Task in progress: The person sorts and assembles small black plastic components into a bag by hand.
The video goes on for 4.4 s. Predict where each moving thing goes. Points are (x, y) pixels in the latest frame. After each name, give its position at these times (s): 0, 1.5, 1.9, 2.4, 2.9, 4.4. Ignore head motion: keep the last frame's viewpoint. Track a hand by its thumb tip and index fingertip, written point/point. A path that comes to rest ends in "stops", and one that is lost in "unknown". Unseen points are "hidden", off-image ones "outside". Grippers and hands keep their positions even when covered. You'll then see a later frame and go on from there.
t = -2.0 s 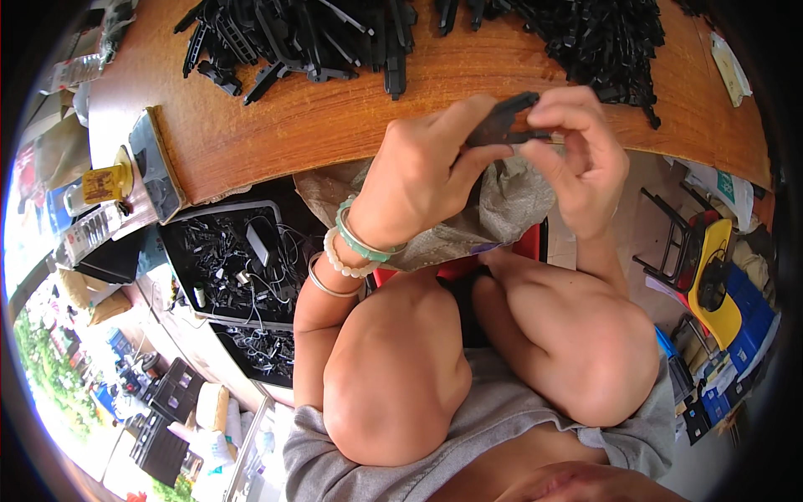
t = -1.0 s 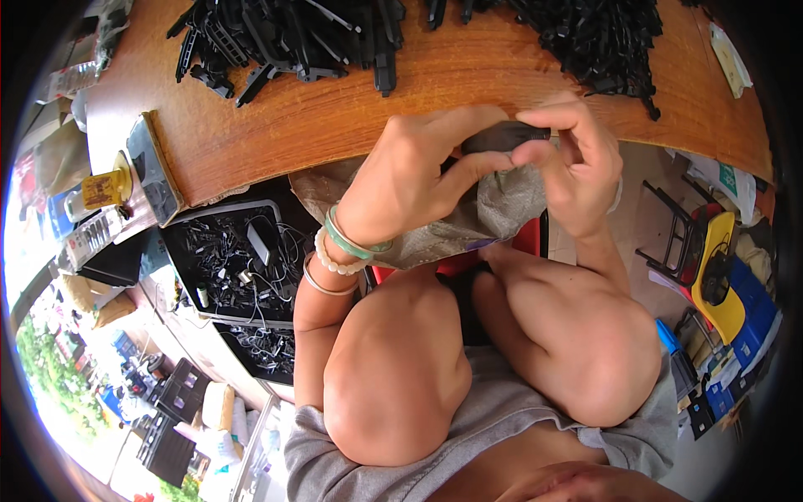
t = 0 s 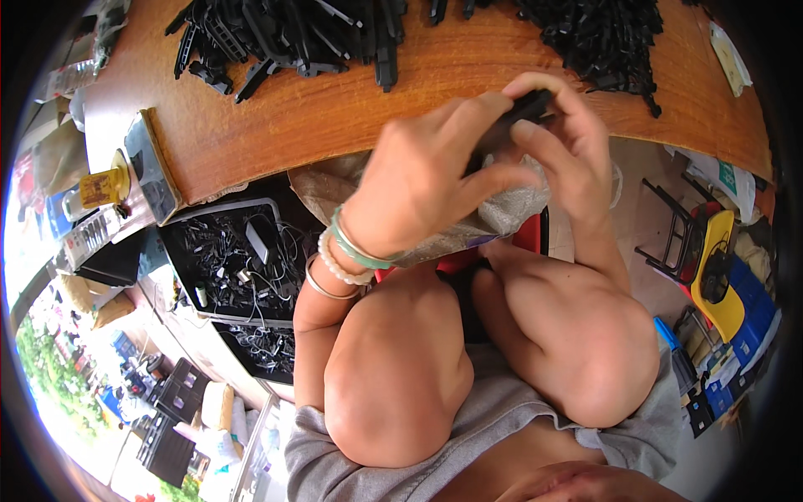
black plastic housing: hidden (434, 18) (462, 52) (522, 94) (523, 122) hidden
thin black plastic lever: hidden hidden (607, 15) (551, 108) (557, 124) hidden
left hand: (523, 149)/(529, 102) outside (449, 33)/(470, 28) (522, 129)/(519, 75) (518, 150)/(524, 100) (453, 33)/(467, 4)
right hand: (546, 115)/(542, 75) (601, 21)/(597, 4) (589, 51)/(584, 30) (551, 105)/(549, 90) (532, 138)/(542, 93) (599, 7)/outside

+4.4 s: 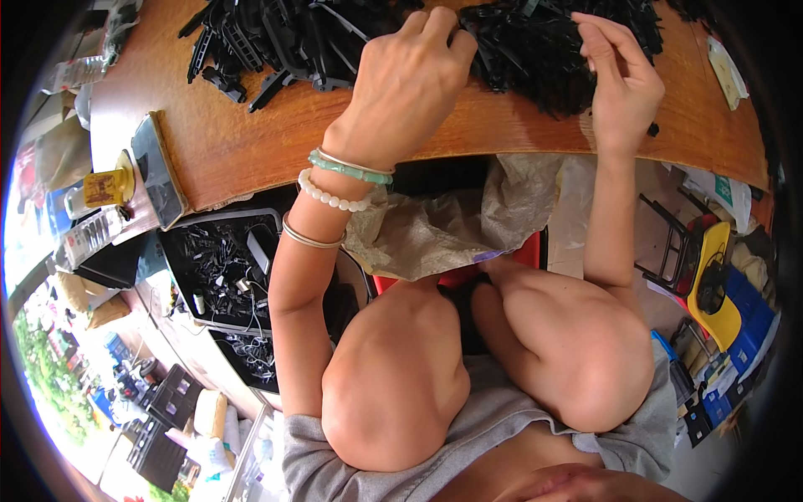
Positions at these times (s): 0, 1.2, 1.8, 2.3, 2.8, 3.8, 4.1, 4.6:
black plastic housing: hidden (520, 84) (516, 110) hidden hidden hidden hidden hidden
black plastic housing: hidden (459, 49) (459, 49) (459, 49) (452, 66) (490, 92) (499, 101) (484, 113)
thin black plastic lever: hidden hidden hidden hidden hidden (516, 135) (508, 129) (528, 108)
left hand: (448, 58)/(462, 30) (521, 124)/(520, 70) (510, 130)/(520, 85) (462, 63)/(464, 54) (453, 64)/(461, 51) (468, 72)/(494, 59) (477, 71)/(500, 63) (484, 84)/(503, 92)
right hand: (587, 28)/(577, 14) (543, 101)/(541, 86) (536, 111)/(538, 83) (552, 85)/(543, 66) (565, 8)/outside (521, 143)/(533, 116) (508, 132)/(513, 115) (518, 110)/(524, 95)

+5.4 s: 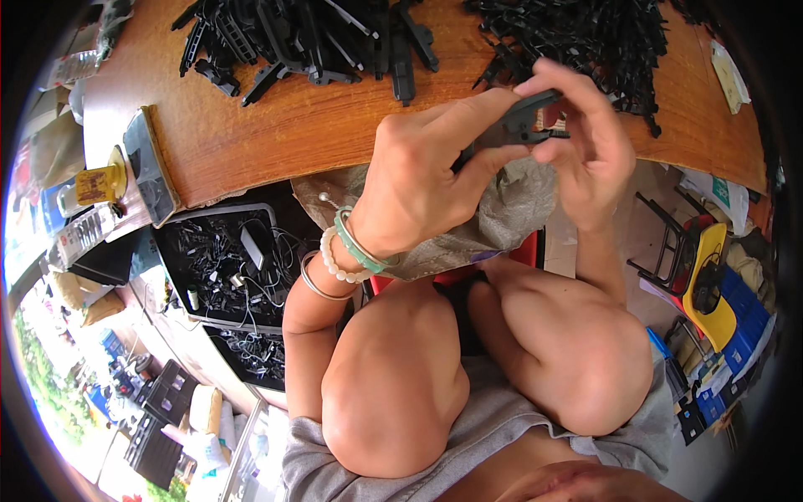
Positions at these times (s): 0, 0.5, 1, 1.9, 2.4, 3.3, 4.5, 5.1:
black plastic housing: (419, 41) (419, 41) (435, 38) (504, 59) (513, 95) hidden hidden hidden
thin black plastic lever: hidden hidden (514, 62) (534, 84) (548, 114) hidden hidden hidden
black plastic housing: (401, 70) (401, 70) (401, 70) (401, 70) (420, 89) (444, 117) (504, 117) (440, 231)
thin black plastic lever: hidden hidden hidden hidden hidden (551, 52) (546, 117) hidden
left hand: (505, 147)/(509, 101) (512, 154)/(503, 105) (423, 61)/(433, 47) (475, 57)/(478, 47) (501, 122)/(502, 77) (447, 132)/(424, 117) (488, 139)/(493, 97) (351, 28)/(355, 15)
right hand: (522, 136)/(538, 78) (518, 136)/(528, 100) (504, 59)/(518, 45) (526, 87)/(519, 73) (539, 93)/(556, 55) (557, 59)/(555, 50) (512, 121)/(526, 81) (504, 129)/(496, 113)

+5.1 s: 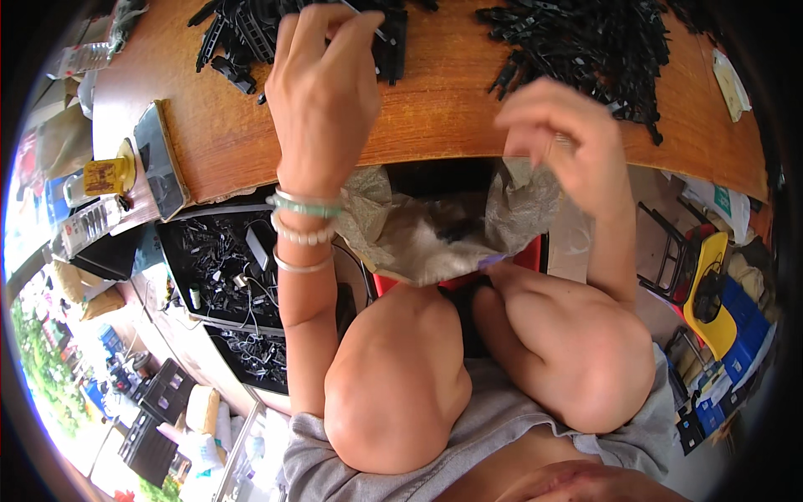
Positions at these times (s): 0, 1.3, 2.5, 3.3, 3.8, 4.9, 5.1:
black plastic housing: hidden (316, 91) (314, 95) (479, 110) (486, 117) (494, 139) (521, 118)
thin black plastic lever: hidden hidden (510, 33) (492, 130) (523, 130) (534, 141) (539, 124)
left hand: (377, 32)/(382, 20) (494, 125)/(503, 85) (307, 79)/(308, 76) (473, 98)/(486, 108) (486, 142)/(492, 101) (495, 163)/(496, 123) (506, 147)/(504, 101)
right hand: (518, 135)/(511, 120) (529, 116)/(533, 76) (509, 57)/(502, 44) (517, 133)/(513, 111) (516, 139)/(524, 102) (512, 151)/(519, 112) (515, 139)/(511, 94)

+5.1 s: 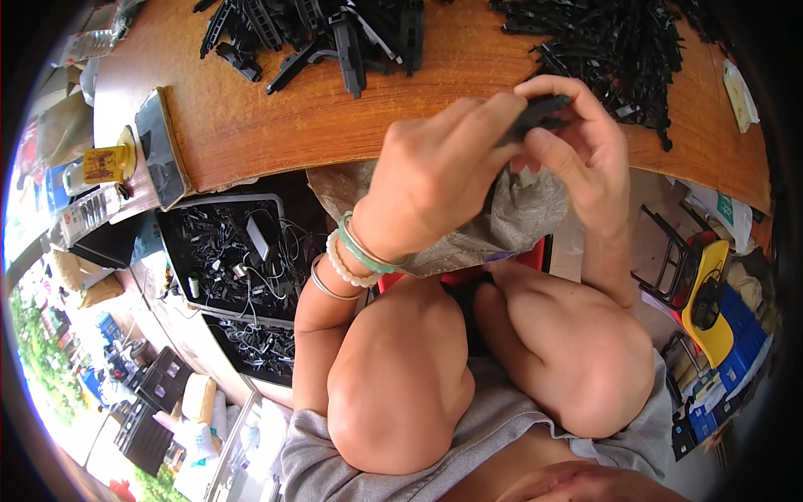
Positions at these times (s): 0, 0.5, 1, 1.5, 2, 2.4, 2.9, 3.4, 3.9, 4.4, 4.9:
black plastic housing: (532, 117) (533, 140) hidden hidden hidden hidden hidden hidden hidden hidden hidden
black plastic housing: (349, 56) (349, 56) (351, 40) (361, 52) (501, 83) (505, 97) (509, 117) (501, 139) hidden hidden hidden
thin black plastic lever: hidden hidden hidden (543, 38) (531, 103) (542, 109) (556, 120) (538, 135) hidden hidden hidden
black plastic housing: hidden hidden hidden hidden (346, 60) (346, 60) (346, 60) (346, 60) (373, 71) (499, 100) (502, 113)
left hand: (514, 145)/(514, 98) (520, 169)/(528, 113) (369, 63)/(335, 60) (385, 62)/(350, 34) (474, 69)/(477, 74) (498, 118)/(496, 74) (500, 133)/(506, 95) (496, 135)/(482, 107) (350, 81)/(356, 66) (481, 108)/(486, 89) (500, 137)/(498, 93)
right hand: (524, 138)/(521, 91) (535, 146)/(525, 104) (547, 34)/(546, 28) (545, 43)/(549, 33) (518, 112)/(518, 96) (538, 97)/(547, 62) (544, 112)/(535, 84) (523, 137)/(520, 118) (569, 62)/(552, 48) (534, 129)/(521, 108) (534, 117)/(548, 70)

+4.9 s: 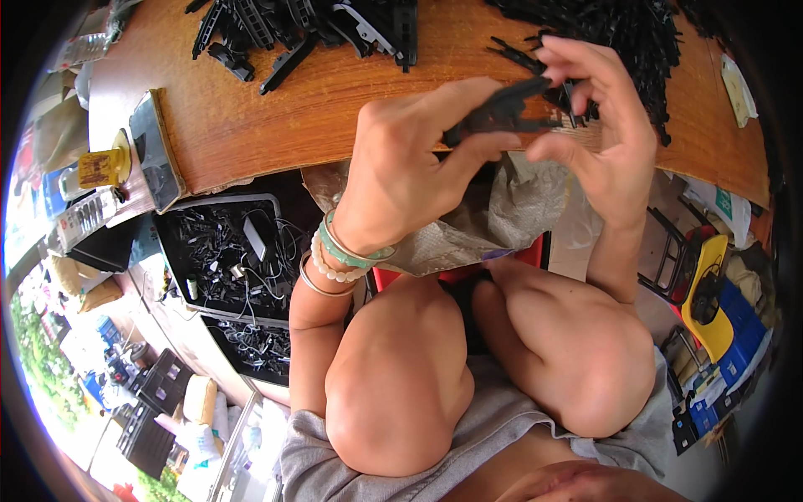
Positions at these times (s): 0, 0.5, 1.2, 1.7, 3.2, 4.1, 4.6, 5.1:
black plastic housing: (496, 109) (504, 129) hidden hidden hidden hidden hidden hidden
black plastic housing: hidden hidden (396, 26) (493, 67) hidden hidden hidden hidden
thin black plastic lever: hidden hidden (507, 29) (522, 88) hidden hidden hidden hidden
black plastic housing: hidden hidden hidden hidden (445, 29) (519, 79) (530, 113) hidden
thin black plastic lever: hidden hidden hidden hidden (496, 62) (545, 98) (569, 116) hidden
left hand: (495, 133)/(492, 89) (503, 149)/(501, 112) (369, 30)/(383, 16) (472, 83)/(479, 70) (422, 40)/(447, 19) (513, 115)/(510, 63) (516, 138)/(523, 85) (388, 51)/(386, 38)
right hand: (530, 113)/(543, 64) (519, 145)/(527, 103) (526, 31)/(529, 15) (511, 95)/(513, 74) (490, 73)/(494, 50) (538, 101)/(545, 81) (535, 119)/(552, 80) (511, 113)/(508, 98)

